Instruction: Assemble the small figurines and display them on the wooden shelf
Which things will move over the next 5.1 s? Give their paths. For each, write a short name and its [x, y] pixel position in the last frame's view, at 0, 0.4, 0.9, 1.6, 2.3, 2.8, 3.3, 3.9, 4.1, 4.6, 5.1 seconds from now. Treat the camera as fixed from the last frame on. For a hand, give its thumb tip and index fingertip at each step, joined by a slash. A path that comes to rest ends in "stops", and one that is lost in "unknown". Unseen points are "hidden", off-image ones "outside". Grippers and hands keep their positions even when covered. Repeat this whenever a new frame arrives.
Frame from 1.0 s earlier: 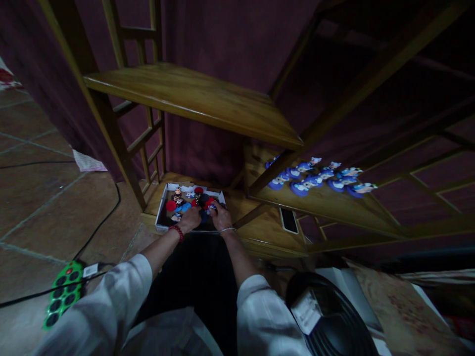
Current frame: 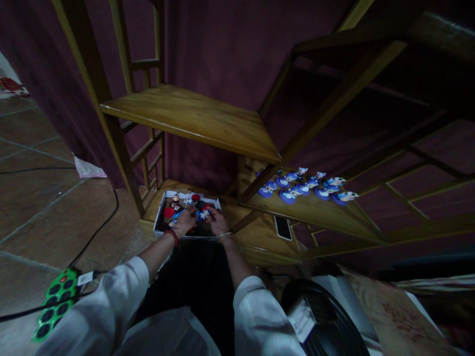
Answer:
left hand: [195, 217]/[200, 210] [197, 216]/[200, 210] [200, 213]/[202, 212] [201, 216]/[202, 216] [202, 221]/[203, 217] [200, 219]/[200, 215] [200, 218]/[199, 214] [201, 217]/[201, 214] [202, 216]/[203, 212] stops

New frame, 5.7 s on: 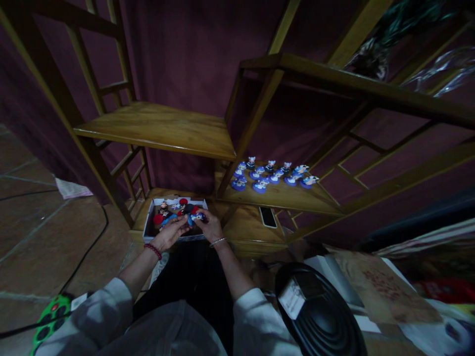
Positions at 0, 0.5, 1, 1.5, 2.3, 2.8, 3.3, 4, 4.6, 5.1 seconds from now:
left hand: [189, 217]/[189, 220] [192, 223]/[192, 226] stops

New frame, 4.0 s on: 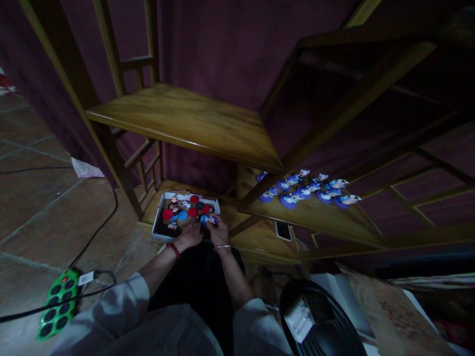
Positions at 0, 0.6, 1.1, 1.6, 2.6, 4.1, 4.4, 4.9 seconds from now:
small white figurine with light blue base: [209, 220] [208, 221] [212, 219] [214, 220] [210, 225] [212, 230] stops
left hand: [201, 233]/[202, 229] [198, 227]/[202, 225] [203, 233]/[204, 228] [205, 251]/[212, 241] [203, 246]/[204, 244] [208, 230]/[212, 227] [209, 233]/[211, 228] [208, 234]/[211, 226]
right hand: [208, 221]/[208, 216] [207, 222]/[207, 217] [211, 221]/[211, 216] [213, 222]/[214, 218] [210, 225]/[208, 220] [212, 231]/[211, 226] stops

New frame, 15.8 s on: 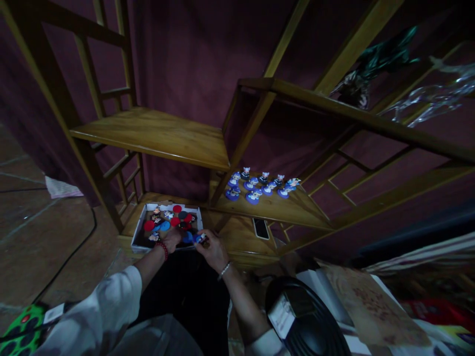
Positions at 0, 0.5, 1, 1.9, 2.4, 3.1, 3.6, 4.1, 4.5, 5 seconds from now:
small white figurine with light blue base: [200, 238] [185, 235] [185, 232] [191, 227] stops
right hand: [197, 244]/[196, 236] [185, 240]/[181, 234] [185, 236]/[183, 230] [190, 225]/[190, 224] [192, 224]/[190, 223] [192, 224]/[192, 220] [193, 223]/[194, 218] [191, 225]/[194, 220] [191, 225]/[192, 219] [191, 227]/[189, 219]

